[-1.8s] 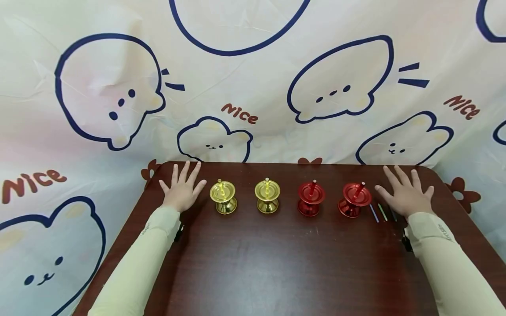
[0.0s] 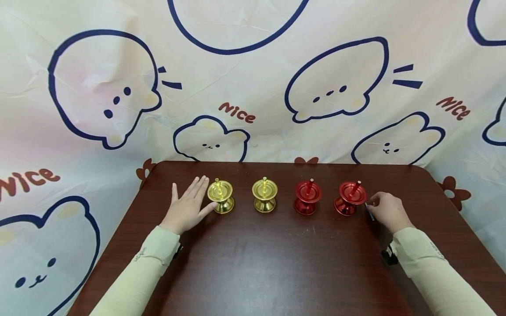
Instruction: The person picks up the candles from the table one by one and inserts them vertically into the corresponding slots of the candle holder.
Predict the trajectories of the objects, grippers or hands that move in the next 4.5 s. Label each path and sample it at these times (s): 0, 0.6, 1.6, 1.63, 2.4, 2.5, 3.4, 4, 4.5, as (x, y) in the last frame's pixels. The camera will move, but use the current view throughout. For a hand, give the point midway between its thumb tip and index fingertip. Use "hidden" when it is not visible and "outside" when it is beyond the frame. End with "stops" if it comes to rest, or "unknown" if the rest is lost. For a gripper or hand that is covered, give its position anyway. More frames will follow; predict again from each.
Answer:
light blue candle: (369, 212) (366, 205) (366, 206) (366, 206) (368, 215) (368, 215) (358, 217) (349, 219) (341, 217)
right hand: (365, 206) (362, 209) (362, 210) (362, 210) (363, 210) (363, 209) (351, 210) (343, 211) (333, 210)

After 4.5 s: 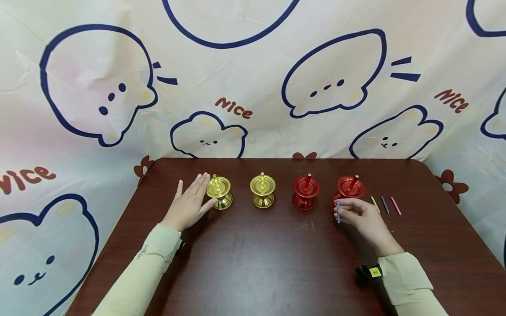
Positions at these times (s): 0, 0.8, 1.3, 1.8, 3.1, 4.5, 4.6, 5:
light blue candle: (338, 212) (325, 207) (311, 204) (297, 202) (268, 193) (244, 181) (243, 181) (235, 179)
right hand: (331, 206) (319, 200) (305, 198) (291, 196) (262, 189) (237, 176) (235, 175) (228, 174)

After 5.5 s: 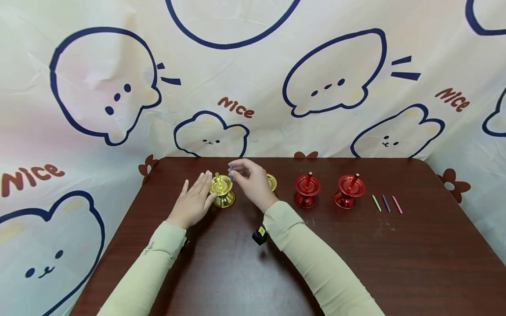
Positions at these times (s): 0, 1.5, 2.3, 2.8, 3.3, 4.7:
light blue candle: (231, 175) (217, 166) stops
right hand: (224, 168) (210, 161) (209, 164) (209, 167) stops

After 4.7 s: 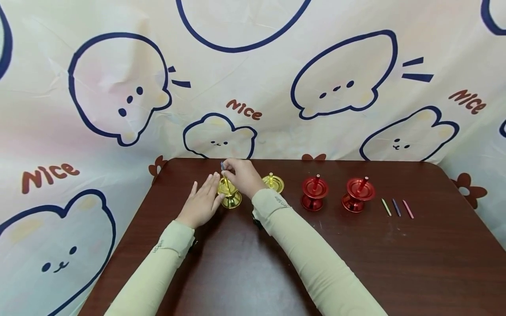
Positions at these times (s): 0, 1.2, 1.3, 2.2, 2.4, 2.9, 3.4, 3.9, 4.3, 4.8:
right hand: (217, 171) (217, 172) (216, 172) (216, 173) (217, 174) (217, 173) (216, 175) (221, 170) (231, 174) (256, 172)

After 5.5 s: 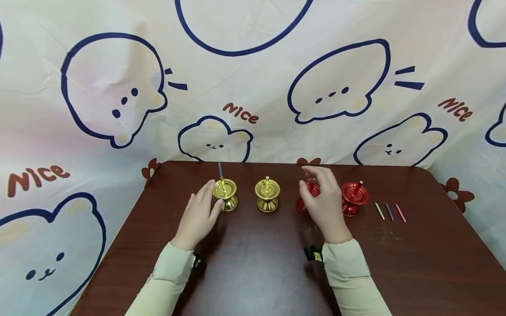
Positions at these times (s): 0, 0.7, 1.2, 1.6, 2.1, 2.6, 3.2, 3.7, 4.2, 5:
left hand: (214, 191) (245, 194) (254, 194) unknown
right hand: (297, 175) (344, 177) (371, 179) (388, 185) (376, 198) (375, 202) (372, 205) stops

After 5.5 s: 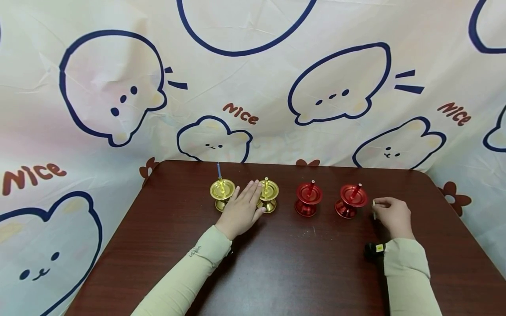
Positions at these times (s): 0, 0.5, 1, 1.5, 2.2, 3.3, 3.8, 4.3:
light green candle: (374, 210) (373, 210) (374, 209) (377, 208) (368, 203) (349, 199) (341, 197) (324, 196)
right hand: (368, 203) (368, 203) (370, 202) (371, 200) (364, 195) (343, 192) (335, 189) (317, 190)

